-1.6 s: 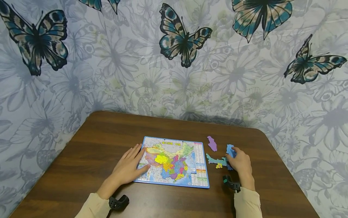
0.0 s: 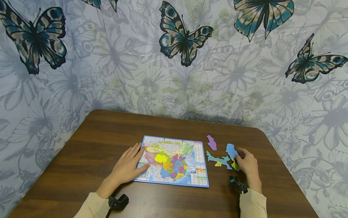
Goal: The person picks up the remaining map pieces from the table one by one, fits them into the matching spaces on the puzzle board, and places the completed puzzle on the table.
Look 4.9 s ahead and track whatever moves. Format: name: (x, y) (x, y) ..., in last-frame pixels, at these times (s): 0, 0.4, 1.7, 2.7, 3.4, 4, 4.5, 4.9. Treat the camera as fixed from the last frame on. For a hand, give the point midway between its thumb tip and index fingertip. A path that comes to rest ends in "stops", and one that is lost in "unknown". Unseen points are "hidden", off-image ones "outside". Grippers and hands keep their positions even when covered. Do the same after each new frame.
light blue map puzzle piece: (232, 151) (232, 151) (231, 148) (222, 144) (216, 143) (213, 143) (208, 142) (204, 146)
right hand: (238, 153) (234, 152) (234, 149) (227, 147) (222, 146) (218, 145) (213, 145) (208, 148)

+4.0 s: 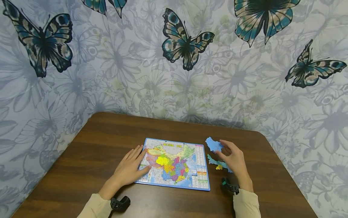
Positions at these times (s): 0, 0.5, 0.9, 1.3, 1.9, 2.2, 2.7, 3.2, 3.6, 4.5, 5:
light blue map puzzle piece: (214, 145) (209, 145) (205, 148) (204, 152) (203, 152) (203, 152) (203, 153) (202, 151) (200, 148) (190, 147) (184, 147)
right hand: (219, 148) (214, 148) (209, 151) (207, 154) (206, 153) (204, 153) (202, 153) (202, 152) (200, 150) (190, 150) (185, 151)

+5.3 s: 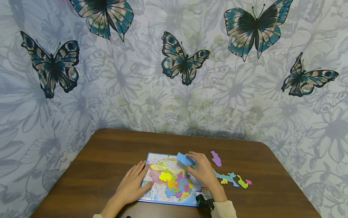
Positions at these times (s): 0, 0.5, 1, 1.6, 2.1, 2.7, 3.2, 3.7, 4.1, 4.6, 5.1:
light blue map puzzle piece: (185, 159) (180, 160) (176, 161) (172, 161) (166, 163) (160, 165) stops
right hand: (185, 163) (180, 163) (176, 163) (172, 163) (166, 164) (160, 167) (160, 168) (161, 168) stops

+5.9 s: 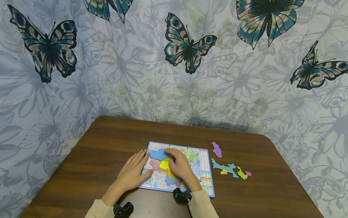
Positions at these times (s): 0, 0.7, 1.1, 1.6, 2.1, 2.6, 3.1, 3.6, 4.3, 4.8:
right hand: (166, 156) (164, 157) (163, 157) (160, 158) (159, 159) (159, 159) (159, 160) (158, 160) (158, 160) (160, 163)

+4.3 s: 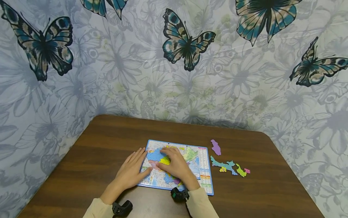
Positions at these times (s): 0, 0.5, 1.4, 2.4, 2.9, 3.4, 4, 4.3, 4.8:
right hand: (157, 159) (159, 161) (173, 170) (177, 170) stops

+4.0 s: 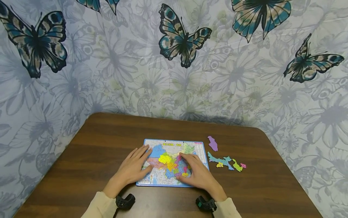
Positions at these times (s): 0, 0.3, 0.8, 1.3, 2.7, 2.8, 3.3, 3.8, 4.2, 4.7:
right hand: (177, 166) (177, 166) (178, 167) (185, 166) (210, 152) (211, 151) (215, 148) (214, 150) stops

